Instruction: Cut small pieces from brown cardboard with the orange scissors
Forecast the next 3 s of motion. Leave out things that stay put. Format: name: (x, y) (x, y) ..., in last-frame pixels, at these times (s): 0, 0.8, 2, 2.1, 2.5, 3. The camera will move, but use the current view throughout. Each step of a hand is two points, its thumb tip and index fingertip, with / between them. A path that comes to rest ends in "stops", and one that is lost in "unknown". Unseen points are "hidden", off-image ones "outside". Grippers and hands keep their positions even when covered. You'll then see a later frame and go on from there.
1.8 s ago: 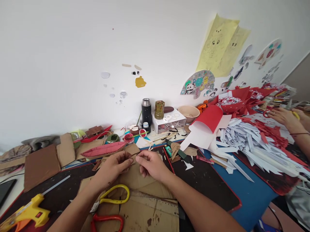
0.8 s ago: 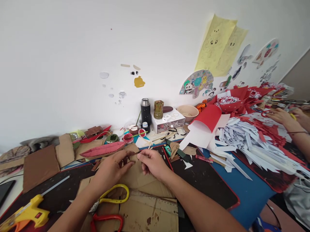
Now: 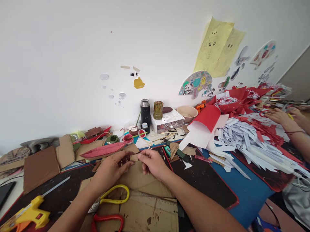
small brown cardboard piece: (134, 157) (133, 158) (133, 157) (133, 157) (112, 144) (88, 139)
left hand: (131, 161)/(133, 156) (131, 160)/(133, 153) (136, 159)/(133, 160) (136, 159)/(133, 161) (116, 144)/(112, 148) (93, 139)/(89, 142)
right hand: (136, 154)/(139, 160) (136, 155)/(138, 159) (133, 160)/(135, 163) (133, 161)/(135, 164) (139, 151)/(140, 155) (118, 186)/(120, 178)

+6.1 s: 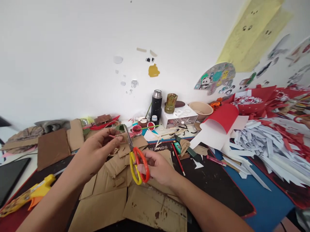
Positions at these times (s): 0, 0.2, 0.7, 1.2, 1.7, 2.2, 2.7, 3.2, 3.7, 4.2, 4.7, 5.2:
scissors with orange and yellow handles: (136, 158) (137, 157) (139, 157) (145, 157) (144, 160) (146, 162) stops
small brown cardboard piece: hidden (125, 139) (131, 139) (128, 136) (120, 135) (127, 137) (130, 140) (130, 140) (130, 140) (131, 139) (131, 140) (129, 141)
right hand: (132, 172)/(136, 164) (133, 169)/(136, 162) (140, 158)/(137, 155) (144, 153)/(134, 154) (145, 157)/(130, 160) (136, 160)/(133, 162) (133, 161)/(134, 163) (133, 162)/(135, 164) (133, 162)/(138, 166) (135, 160)/(138, 164) (136, 162)/(139, 166) (136, 164)/(138, 167)

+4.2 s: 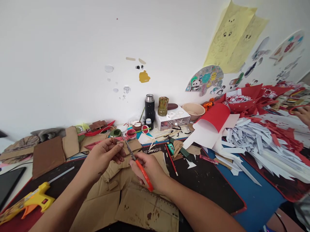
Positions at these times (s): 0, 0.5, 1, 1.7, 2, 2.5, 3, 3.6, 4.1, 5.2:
left hand: (128, 142)/(124, 148) (128, 143)/(122, 150) (126, 144)/(119, 153) (126, 144)/(118, 154) (124, 142)/(119, 147) (125, 142)/(122, 144) (124, 140)/(119, 146) (125, 141)/(120, 148) (127, 142)/(123, 150) (127, 142)/(123, 150)
right hand: (128, 163)/(130, 167) (129, 164)/(132, 168) (128, 167)/(131, 169) (129, 168)/(130, 171) (128, 160)/(133, 164) (128, 158)/(127, 162) (125, 164)/(125, 164) (122, 167)/(125, 166) (124, 166)/(132, 168) (132, 165)/(140, 169)

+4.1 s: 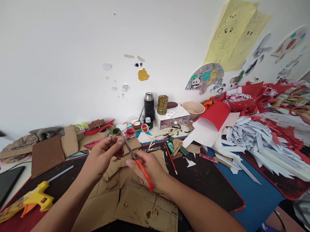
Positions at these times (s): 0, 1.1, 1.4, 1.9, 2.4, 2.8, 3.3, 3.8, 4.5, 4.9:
left hand: (126, 141)/(122, 149) (125, 141)/(122, 149) (124, 142)/(120, 149) (125, 143)/(120, 151) (126, 145)/(121, 153) stops
right hand: (123, 165)/(131, 167) (131, 164)/(139, 168) (132, 164)/(138, 169) (123, 169)/(131, 170) (123, 168)/(134, 172) (128, 165)/(137, 172) (129, 165)/(137, 172) (128, 165)/(137, 172) (129, 167)/(136, 173) (130, 162)/(137, 169)

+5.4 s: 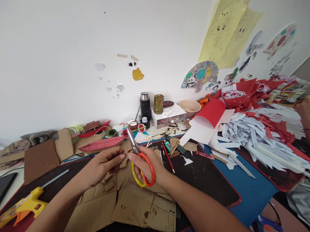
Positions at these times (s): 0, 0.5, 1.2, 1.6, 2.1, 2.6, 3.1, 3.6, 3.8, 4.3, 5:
scissors with orange and yellow handles: (139, 160) (139, 159) (136, 164) (135, 165) (136, 165) (136, 164) (135, 165) (134, 166) (134, 166) (139, 161) (141, 159)
small brown cardboard piece: (126, 154) (129, 153) (115, 141) (116, 144) (118, 144) (119, 145) (118, 145) (117, 145) (117, 145) (118, 144) (127, 153)
left hand: (128, 155)/(123, 163) (133, 153)/(128, 160) (118, 142)/(111, 147) (120, 145)/(114, 150) (122, 146)/(116, 151) (123, 146)/(117, 152) (121, 145)/(114, 152) (122, 146)/(113, 152) (122, 146)/(114, 152) (122, 144)/(119, 147) (130, 155)/(129, 153)
right hand: (125, 156)/(131, 159) (126, 157)/(132, 158) (119, 164)/(123, 167) (118, 167)/(125, 170) (116, 168)/(124, 171) (119, 166)/(127, 170) (118, 167)/(127, 171) (118, 168)/(127, 171) (119, 168)/(128, 171) (124, 158)/(132, 165) (127, 152)/(134, 159)

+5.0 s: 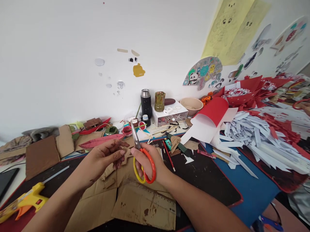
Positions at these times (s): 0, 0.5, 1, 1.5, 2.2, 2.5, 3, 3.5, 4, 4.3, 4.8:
scissors with orange and yellow handles: (141, 157) (140, 158) (141, 156) (137, 161) (134, 164) (134, 164) (134, 163) (135, 163) (135, 163) (140, 158) (142, 156)
small brown cardboard piece: (127, 151) (127, 150) (128, 151) (117, 141) (116, 140) (116, 141) (118, 142) (118, 142) (117, 141) (117, 142) (124, 148)
left hand: (130, 153)/(129, 151) (129, 153)/(131, 152) (132, 152)/(127, 159) (122, 141)/(120, 147) (119, 140)/(116, 144) (121, 141)/(117, 146) (122, 142)/(119, 146) (123, 143)/(119, 147) (122, 141)/(119, 147) (122, 141)/(120, 143) (128, 149)/(124, 155)
right hand: (126, 150)/(134, 156) (126, 152)/(131, 157) (126, 150)/(133, 156) (124, 153)/(127, 160) (115, 169)/(121, 168) (116, 168)/(123, 168) (118, 165)/(126, 168) (121, 165)/(137, 168) (126, 160)/(136, 167) (127, 153)/(133, 162) (129, 149)/(133, 156)

